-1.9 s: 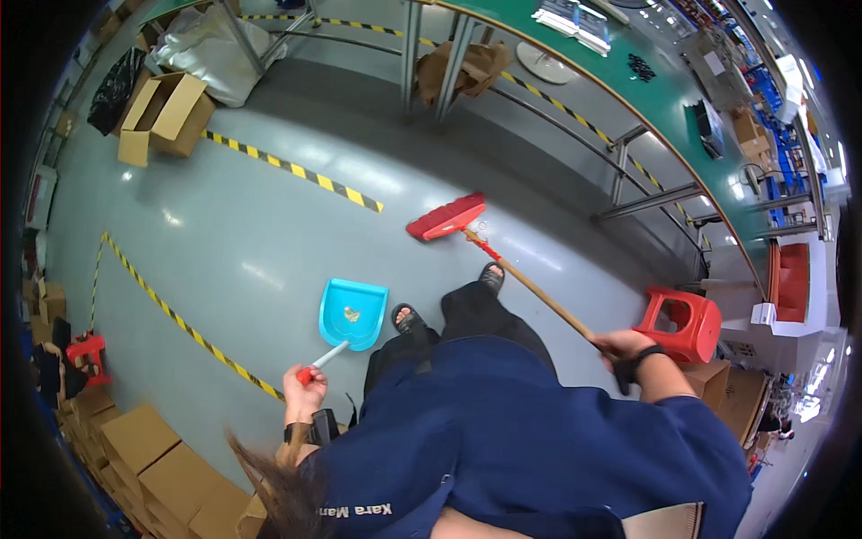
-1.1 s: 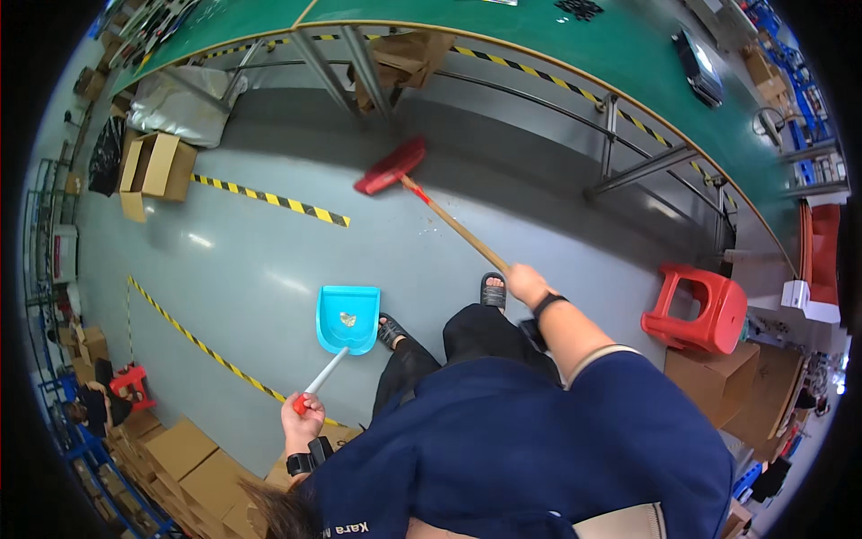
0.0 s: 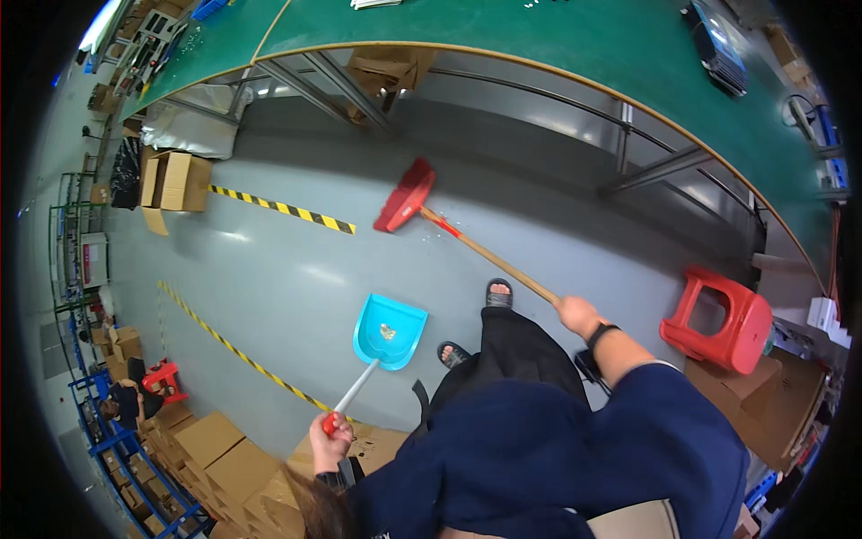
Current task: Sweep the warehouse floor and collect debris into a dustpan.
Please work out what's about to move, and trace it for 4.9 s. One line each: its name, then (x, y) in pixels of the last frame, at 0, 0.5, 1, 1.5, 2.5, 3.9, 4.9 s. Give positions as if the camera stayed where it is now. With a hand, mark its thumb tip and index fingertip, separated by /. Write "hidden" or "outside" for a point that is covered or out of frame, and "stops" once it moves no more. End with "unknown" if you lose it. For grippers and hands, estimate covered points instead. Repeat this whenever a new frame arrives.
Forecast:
red broom with wooden handle: (455, 233) (537, 237) (587, 209) (576, 308) (698, 269) (529, 308) (399, 320)
blue long-handled dustpan: (388, 333) (394, 327) (410, 307) (410, 303) (438, 294) (367, 327) (366, 279)
left hand: (325, 413)/(332, 414) (324, 387)/(329, 391) (325, 359)/(329, 363) (319, 329)/(320, 339) (318, 314)/(325, 322) (313, 322)/(314, 328) (359, 232)/(357, 235)
right hand: (555, 303)/(564, 312) (609, 361)/(616, 374) (593, 343)/(594, 343) (575, 472)/(583, 472) (645, 322)/(644, 324) (505, 451)/(513, 457) (382, 474)/(391, 475)

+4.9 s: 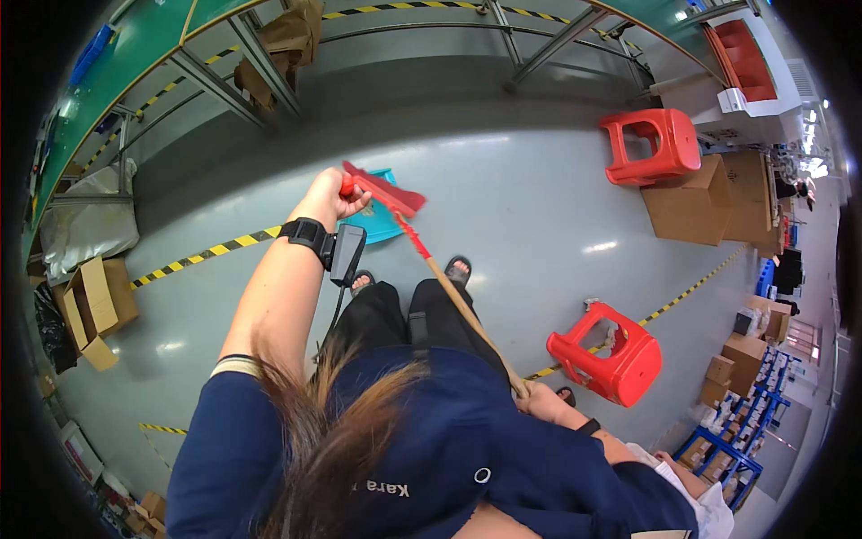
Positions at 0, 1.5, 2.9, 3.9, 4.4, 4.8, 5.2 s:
red broom with wooden handle: (423, 251) (455, 211) (584, 279) (667, 303) (665, 321) (674, 314) (668, 250)
blue long-handled dustpan: (379, 218) (330, 253) (510, 220) (674, 213) (711, 231) (702, 222) (663, 220)
left hand: (349, 176)/(349, 179) (255, 263)/(256, 268) (455, 216)/(452, 222) (649, 188)/(646, 195) (698, 213)/(695, 221) (690, 234)/(689, 240) (655, 265)/(654, 272)
right hand: (513, 403)/(520, 399) (510, 368)/(515, 363) (539, 384)/(539, 384) (647, 386)/(652, 389) (668, 379)/(668, 381) (689, 346)/(691, 353) (690, 308)/(691, 303)

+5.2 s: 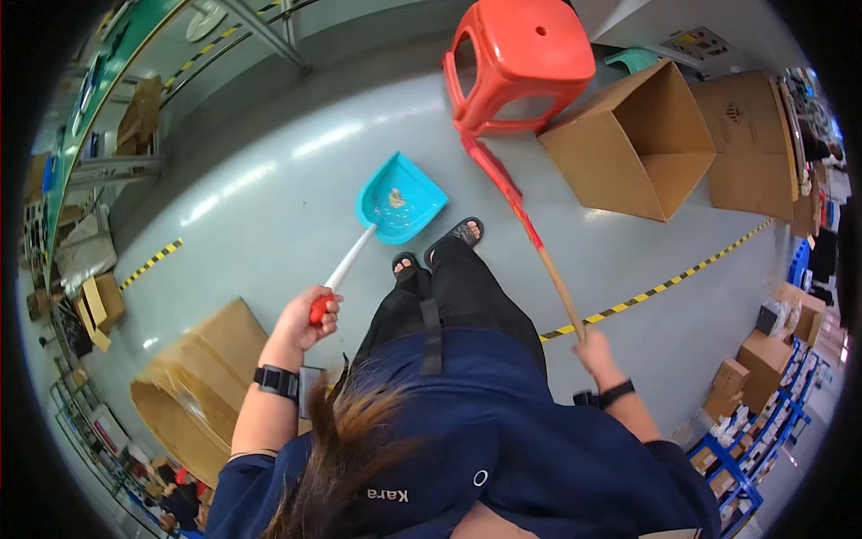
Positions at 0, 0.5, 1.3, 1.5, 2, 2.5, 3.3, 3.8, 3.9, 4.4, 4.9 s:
red broom with wooden handle: (535, 239) (434, 227) (434, 212) (388, 261) (362, 240) (349, 284) (301, 288) (342, 283) (376, 253) (537, 268) (514, 220)
blue long-handled dustpan: (397, 201) (350, 233) (319, 281) (312, 301) (306, 313) (307, 317) (293, 368) (294, 359) (289, 352) (358, 235) (393, 184)
left hand: (327, 289)/(337, 299) (294, 258)/(297, 265) (263, 368)/(279, 372) (273, 358)/(288, 364) (273, 379)/(287, 383) (284, 386)/(297, 387) (294, 430)/(307, 421) (302, 413)/(312, 411) (298, 407)/(306, 407) (294, 324)/(311, 330) (302, 255)/(323, 261)
right hand: (572, 346)/(582, 337) (495, 318)/(499, 311) (506, 300)/(513, 291) (475, 324)/(481, 317) (474, 291)/(476, 279) (457, 315)/(459, 301) (374, 280)/(369, 272) (439, 303)/(434, 288) (477, 304)/(475, 289) (565, 370)/(566, 357) (570, 333)/(565, 316)

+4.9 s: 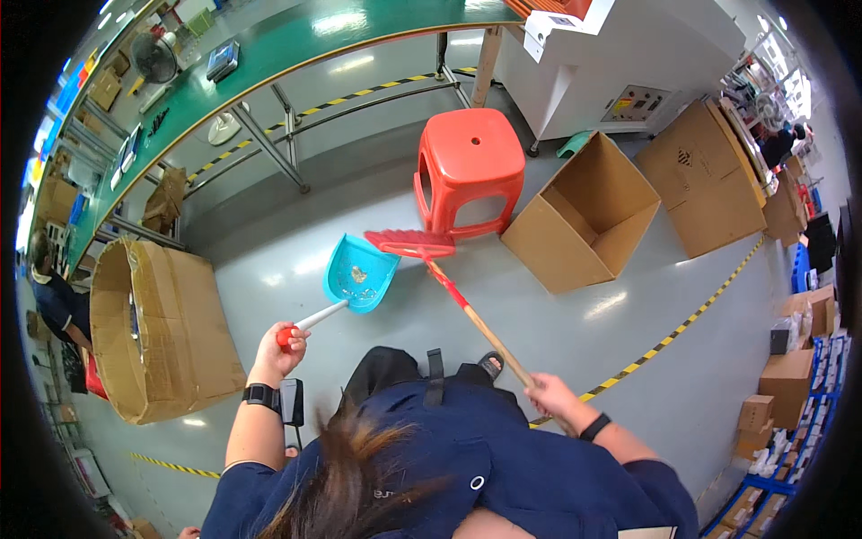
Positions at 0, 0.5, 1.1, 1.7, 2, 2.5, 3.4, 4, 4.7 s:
red broom with wooden handle: (461, 300) (390, 160) (416, 98) (397, 152) (332, 175) (389, 134) (371, 176) (375, 215) (419, 317)
blue long-handled dustpan: (360, 275) (314, 225) (339, 147) (330, 140) (315, 153) (315, 164) (307, 203) (308, 219) (332, 238)
left hand: (290, 323)/(305, 331) (254, 277)/(264, 286) (262, 170)/(272, 182) (288, 142)/(286, 144) (300, 140)/(294, 140) (259, 167)/(267, 181) (260, 211)/(260, 213) (258, 239)/(265, 249) (280, 251)/(277, 259)
right hand: (526, 391)/(522, 379) (439, 237)/(444, 241) (416, 142)/(415, 151) (403, 207)/(403, 228) (347, 250)/(357, 260) (401, 199)/(407, 214) (427, 232)/(444, 240) (435, 291)/(440, 290) (382, 440)/(393, 449)

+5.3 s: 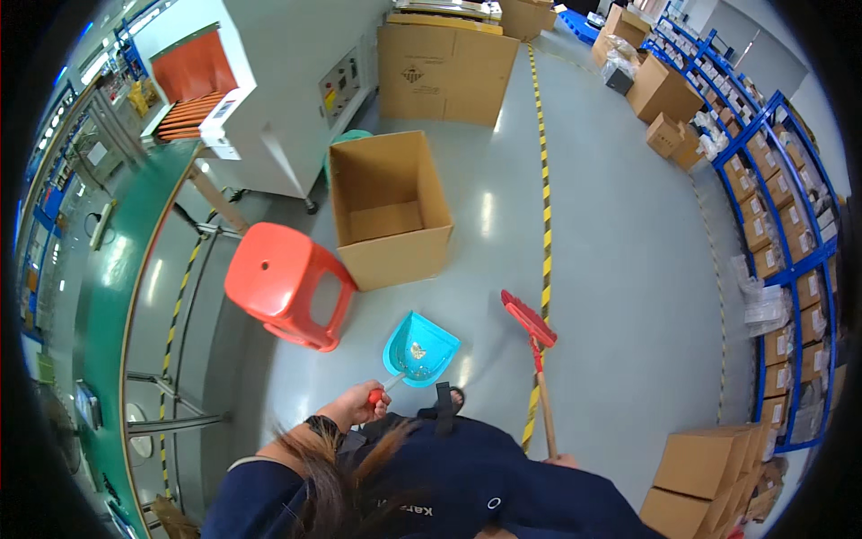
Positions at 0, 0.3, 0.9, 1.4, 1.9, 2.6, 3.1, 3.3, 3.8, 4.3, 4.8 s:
red broom with wooden handle: (539, 365) (576, 306) (553, 174) (457, 104) (392, 97) (446, 111) (388, 105) (382, 109) (441, 122) (390, 114) (389, 119)
blue long-handled dustpan: (419, 350) (489, 272) (508, 143) (464, 118) (447, 120) (451, 124) (451, 116) (449, 125) (447, 124) (449, 141) (459, 179)
small mint-green plastic stool: (349, 137) (349, 137) (349, 137) (349, 137) (349, 137) (398, 143) (393, 174) stops
left hand: (382, 387)/(385, 395) (456, 309)/(456, 315) (503, 163)/(502, 167) (460, 143)/(467, 147) (482, 137)/(489, 140) (489, 138)/(497, 139) (486, 128)/(494, 133) (487, 137)/(496, 141) (485, 134)/(493, 137) (499, 151)/(504, 151) (535, 137)/(535, 153)
right hand: (543, 463)/(549, 468) (579, 414)/(586, 415) (608, 259)/(611, 263) (518, 131)/(527, 136) (428, 108)/(432, 114) (509, 95)/(516, 97) (431, 106)/(441, 110) (412, 111)/(421, 116) (506, 111)/(517, 116) (451, 115)/(456, 120) (406, 119)/(412, 124)

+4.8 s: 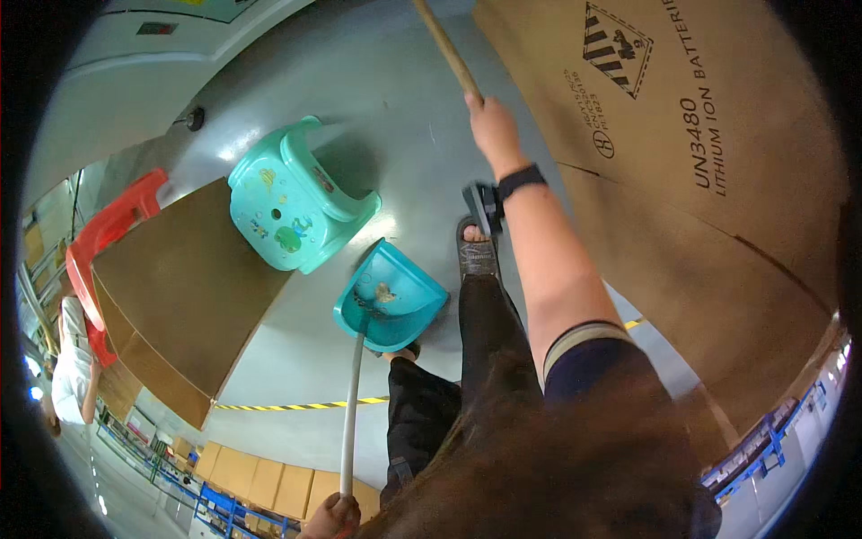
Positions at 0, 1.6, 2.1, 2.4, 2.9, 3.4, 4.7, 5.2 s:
red broom with wooden handle: (447, 49) (412, 102) (298, 220) (359, 108) (524, 274) (330, 86) (422, 147) (400, 135)
blue long-handled dustpan: (388, 296) (359, 324) (306, 412) (320, 399) (357, 386) (349, 329) (323, 359) (334, 386)
left hand: (364, 518)/(360, 501) (389, 438)/(393, 438) (345, 482)/(352, 486) (356, 489)/(361, 491) (359, 477)/(368, 488) (362, 497)/(370, 500) (363, 493)/(374, 498) (354, 483)/(366, 486)
right hand: (472, 96)/(483, 111) (455, 185)/(449, 225) (492, 385)/(497, 411) (502, 264)/(518, 290) (640, 435)/(640, 450) (448, 203)/(467, 216) (603, 328)/(606, 340) (553, 290)/(563, 293)

